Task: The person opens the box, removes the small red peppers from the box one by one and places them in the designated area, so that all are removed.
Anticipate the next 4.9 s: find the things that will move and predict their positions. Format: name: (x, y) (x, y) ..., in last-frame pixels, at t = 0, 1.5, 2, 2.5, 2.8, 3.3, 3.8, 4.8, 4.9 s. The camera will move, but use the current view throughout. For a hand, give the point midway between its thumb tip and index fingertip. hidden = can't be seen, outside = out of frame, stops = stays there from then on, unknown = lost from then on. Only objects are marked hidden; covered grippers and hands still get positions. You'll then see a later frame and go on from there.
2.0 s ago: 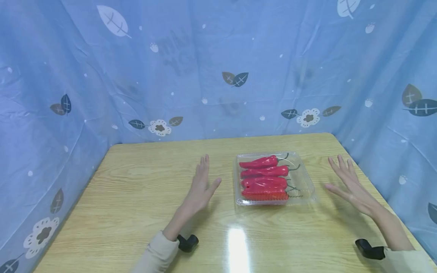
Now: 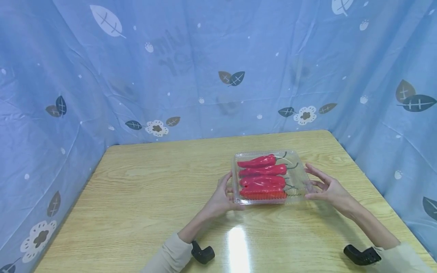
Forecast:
clear plastic clamshell box: (271, 178) (272, 173) (273, 173) (272, 172) (272, 173) (273, 171) (268, 172) (276, 173) (276, 170)
left hand: (240, 189) (239, 188) (240, 186) (240, 187) (240, 189) (242, 184) (238, 185) (242, 154) (242, 146)
right hand: (309, 181) (309, 181) (309, 181) (309, 180) (309, 180) (306, 179) (305, 178) (311, 198) (310, 200)

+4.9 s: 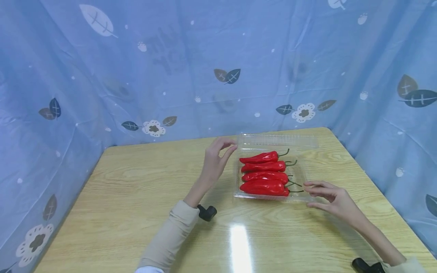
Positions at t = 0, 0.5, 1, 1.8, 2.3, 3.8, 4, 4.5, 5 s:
clear plastic clamshell box: (274, 170) (282, 170) (283, 168) (282, 173) stops
red pepper: (266, 167) (266, 167) (266, 167) (266, 167) (266, 167) (266, 167) (281, 178) (287, 180) (285, 182)
left hand: (238, 146) (247, 135) (248, 141) (247, 150) (246, 149) (290, 174) (294, 176) (305, 178) (308, 176)
right hand: (309, 199) (322, 210) (323, 210) (327, 211) stops

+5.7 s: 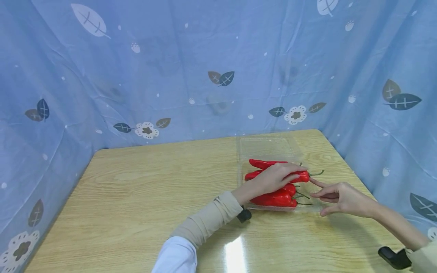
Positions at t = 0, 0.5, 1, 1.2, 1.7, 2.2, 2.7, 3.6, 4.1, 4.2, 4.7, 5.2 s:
red pepper: (286, 177) (280, 176) (276, 174) (265, 172) (230, 181) (221, 170) (222, 155) (224, 151) (224, 153) (224, 153) (225, 157) (223, 157)
left hand: (305, 175) (302, 177) (295, 171) (281, 166) (240, 174) (225, 157) (221, 140) stops

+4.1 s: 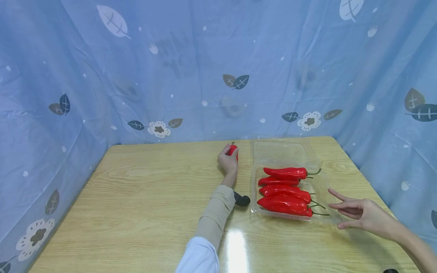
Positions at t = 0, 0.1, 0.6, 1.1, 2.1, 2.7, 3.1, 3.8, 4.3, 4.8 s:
red pepper: (283, 202) (283, 202) (283, 202) (283, 202) (283, 202) (283, 202) (288, 204) stops
left hand: (235, 146) (234, 146) (232, 145) (234, 145) (271, 198) (303, 202) (314, 210) (314, 212) (311, 211) (315, 210)

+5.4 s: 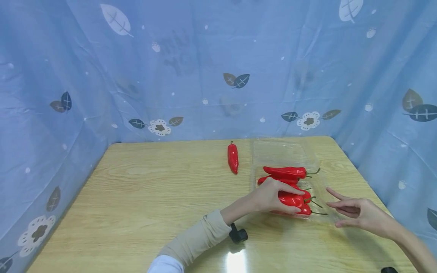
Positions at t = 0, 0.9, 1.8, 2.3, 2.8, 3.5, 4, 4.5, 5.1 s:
red pepper: (281, 199) (253, 193) (234, 182) (223, 175) (222, 168) (221, 159) (218, 150) (219, 154) (219, 154)
left hand: (304, 204) (271, 191) (241, 167) (225, 158) (224, 152) (222, 145) (220, 138) (219, 142) (218, 144)

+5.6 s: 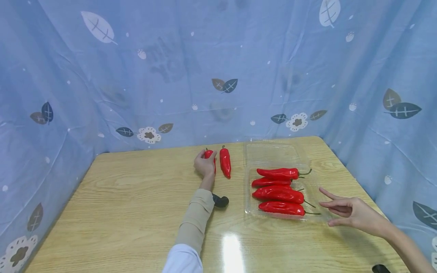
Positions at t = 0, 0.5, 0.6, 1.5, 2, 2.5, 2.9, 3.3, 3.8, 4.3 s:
left hand: (211, 151) (211, 150) (211, 150) (208, 148) (206, 148) (217, 161) (228, 177) (238, 193) (263, 197) (287, 203)

